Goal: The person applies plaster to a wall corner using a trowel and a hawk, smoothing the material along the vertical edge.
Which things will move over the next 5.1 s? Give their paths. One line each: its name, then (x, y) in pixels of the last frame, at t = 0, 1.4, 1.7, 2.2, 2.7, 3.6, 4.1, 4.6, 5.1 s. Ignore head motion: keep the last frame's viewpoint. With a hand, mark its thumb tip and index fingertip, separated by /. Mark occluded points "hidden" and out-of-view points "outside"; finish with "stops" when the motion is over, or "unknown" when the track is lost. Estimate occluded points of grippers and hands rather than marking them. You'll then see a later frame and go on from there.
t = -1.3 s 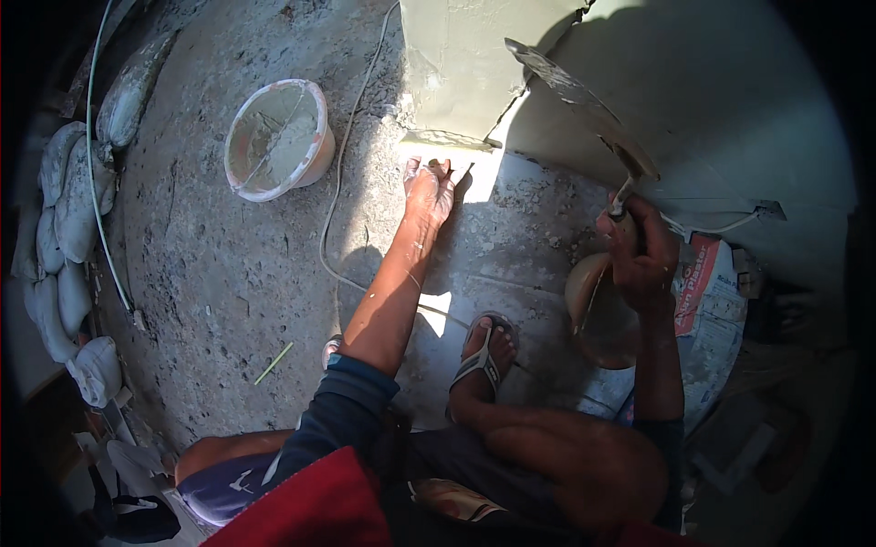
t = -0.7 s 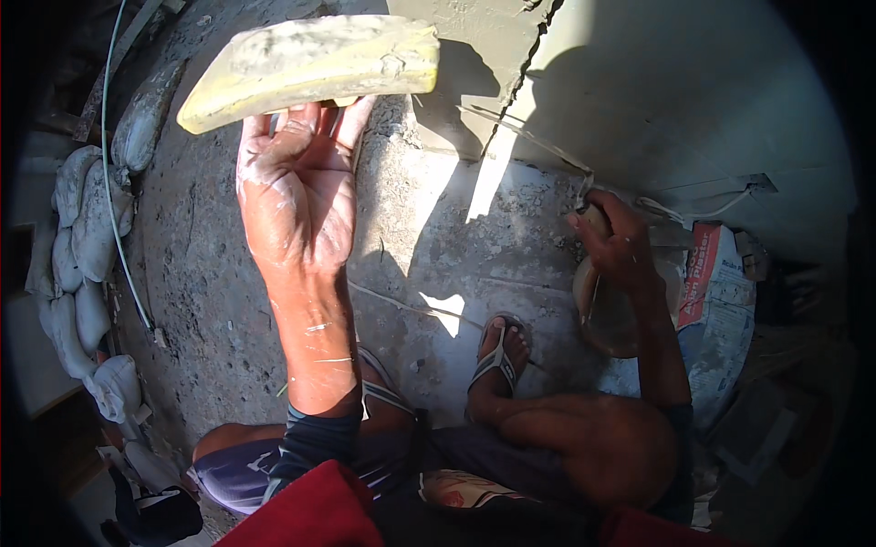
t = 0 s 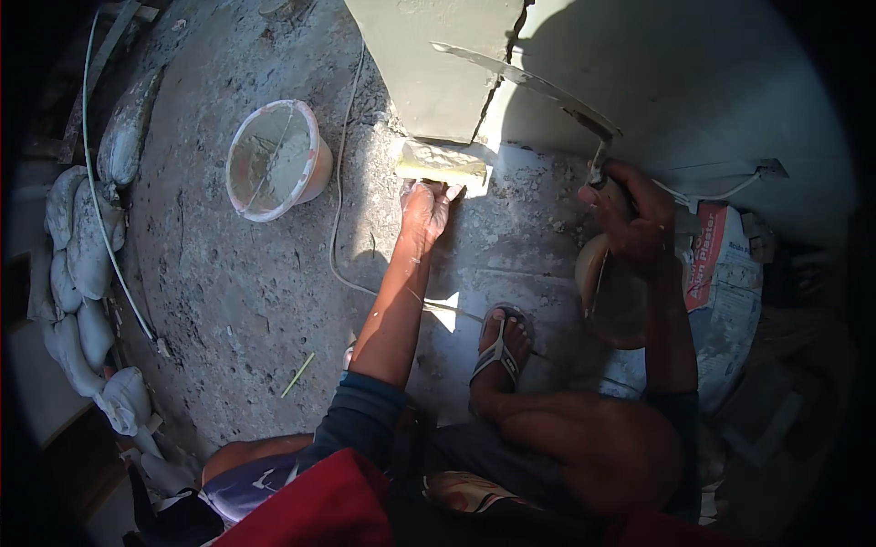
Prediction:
yellow plastering float (hawk): (443, 164) (395, 154) (438, 126) hidden (230, 106) (417, 28) hidden (240, 131) (223, 171)
steel trowel with wooden handle: (558, 101) (541, 20) outside (752, 79) (508, 10) hidden (672, 38) outside (279, 160)
left hand: (432, 168)/(429, 153) (393, 168)/(380, 136) (440, 150)/(416, 111) unknown
right hand: (587, 190)/(601, 166) (598, 134)/(606, 114) (665, 147)/(659, 111) (734, 208)/(726, 169) (576, 93)/(584, 99) (836, 257)/(816, 212) (721, 196)/(724, 156) (745, 111)/(718, 74) (352, 188)/(338, 154)

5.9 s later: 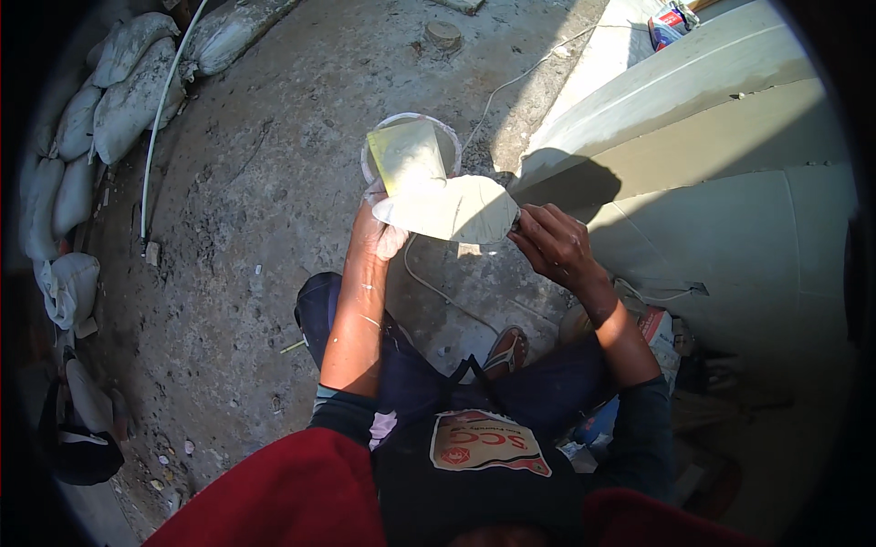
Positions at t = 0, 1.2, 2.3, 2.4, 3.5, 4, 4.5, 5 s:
yellow plastering float (hawk): (408, 157) (349, 163) hidden hidden hidden hidden hidden hidden
steel trowel with wooden handle: (463, 211) (425, 170) (413, 176) stops
left hand: (399, 182)/(414, 158) (349, 176)/(333, 156) (464, 190)/(470, 171) (462, 190)/(470, 172) (475, 204)/(463, 180) (473, 186)/(477, 182) (479, 189)/(484, 177) (460, 194)/(465, 185)
right hand: (517, 230)/(522, 211) (407, 189)/(404, 187) unknown

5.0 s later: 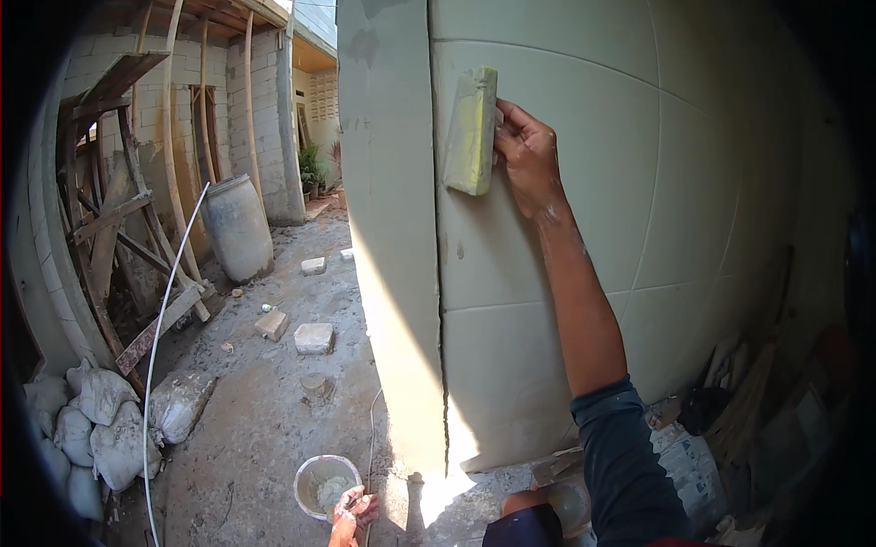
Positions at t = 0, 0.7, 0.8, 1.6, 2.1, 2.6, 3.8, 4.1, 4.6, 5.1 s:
yellow plastering float (hawk): (472, 131) (480, 98) (469, 88) (349, 164) (439, 75) (450, 343) (465, 216) (452, 287) (458, 257) (460, 354)
left hand: (357, 496)/(364, 488) (369, 501)/(365, 493) (369, 502)/(365, 494) (369, 507)/(364, 498) (350, 515)/(352, 510) (360, 517)/(357, 511) (367, 517)/(366, 511) (369, 516)/(368, 511) (369, 520)/(368, 513) (354, 531)/(352, 525)
right hand: (486, 119)/(480, 97) (493, 83)/(491, 79) (479, 71)/(487, 67) (365, 165)/(377, 144) (454, 62)/(455, 54) (462, 323)/(452, 301) (487, 199)/(476, 175) (467, 258)/(455, 235) (469, 234)/(459, 212) (470, 347)/(462, 324)

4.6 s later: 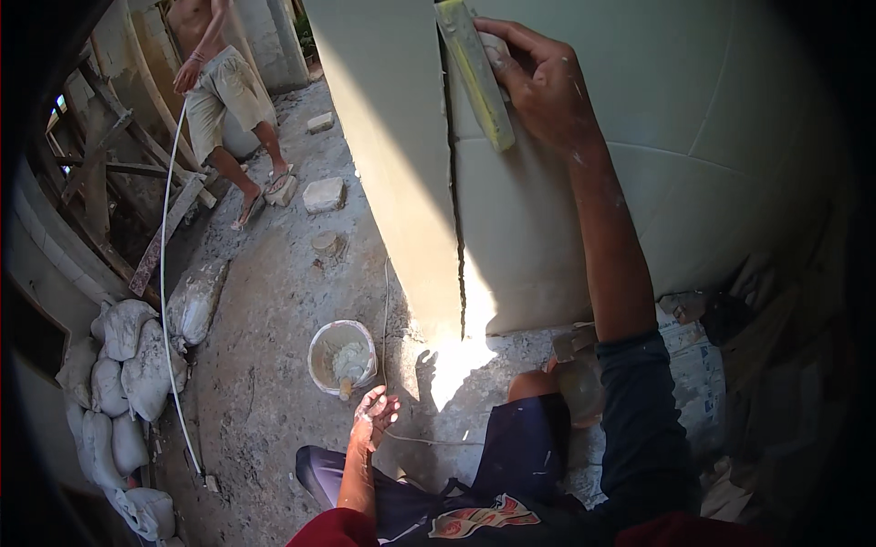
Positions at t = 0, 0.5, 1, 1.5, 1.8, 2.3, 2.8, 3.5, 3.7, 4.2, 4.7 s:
yellow plastering float (hawk): (475, 75) (480, 202) (470, 221) (483, 304) (471, 315) (469, 331) (474, 274) (472, 331) (468, 325) (463, 325) (457, 225)
left hand: (384, 394)/(383, 385) (368, 407)/(367, 399) (371, 406)/(370, 398) (363, 422)/(361, 410) (368, 432)/(362, 417) (378, 442)/(369, 420) (384, 435)/(376, 415) unknown
right hand: (489, 46)/(474, 21) (493, 193)/(483, 164) (485, 219)/(478, 192) (489, 301)/(488, 279) (479, 315)/(476, 298) (476, 331)/(473, 316) (483, 275)/(480, 254) (480, 332)/(480, 318) (478, 328)/(476, 312) (471, 322)/(469, 308) (481, 223)/(477, 199)

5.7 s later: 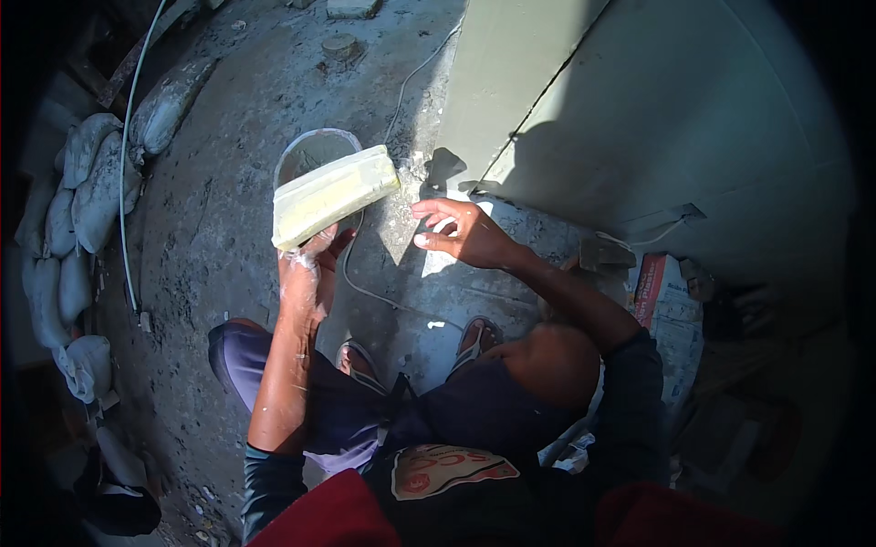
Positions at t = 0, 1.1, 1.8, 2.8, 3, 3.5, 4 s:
yellow plastering float (hawk): (335, 196) (226, 196) (230, 190) (280, 165) (335, 139) (411, 159) (349, 211)
steel trowel with wooden handle: hidden (323, 134) (335, 176) (461, 128) (495, 132) (470, 178) (538, 175)
left hand: (324, 219)/(313, 193) (226, 210)/(218, 184) (213, 197)/(229, 172) (276, 181)/(272, 148) (339, 166)/(308, 128) (423, 181)/(400, 157) (355, 230)/(336, 209)
right hand: (419, 236)/(414, 205) (382, 186)/(373, 173) (376, 226)/(370, 199) (521, 224)/(522, 186) (550, 220)/(551, 175) (490, 255)/(500, 221) (549, 266)/(551, 233)

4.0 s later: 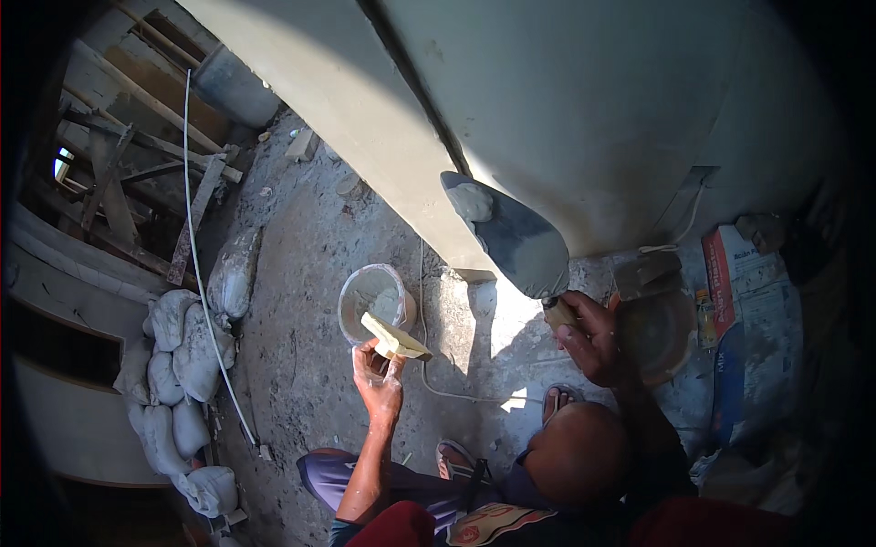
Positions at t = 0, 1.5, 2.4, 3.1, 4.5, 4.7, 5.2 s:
yellow plastering float (hawk): (394, 338) (352, 361) (356, 363) (364, 365) (371, 374) stops
steel trowel with wooden handle: (521, 248) (440, 95) (470, 136) (456, 151) (472, 199) (497, 216) (460, 216)
left hand: (404, 351)/(383, 340) (358, 371)/(335, 363) (359, 375)/(339, 366) (369, 378)/(348, 367) (374, 385)/(354, 375) stops
right hand: (562, 328)/(556, 295) (516, 167)/(519, 121) (519, 207)/(529, 170) (530, 203)/(533, 167) (528, 238)/(529, 204) (541, 251)/(539, 218) (510, 259)/(517, 230)

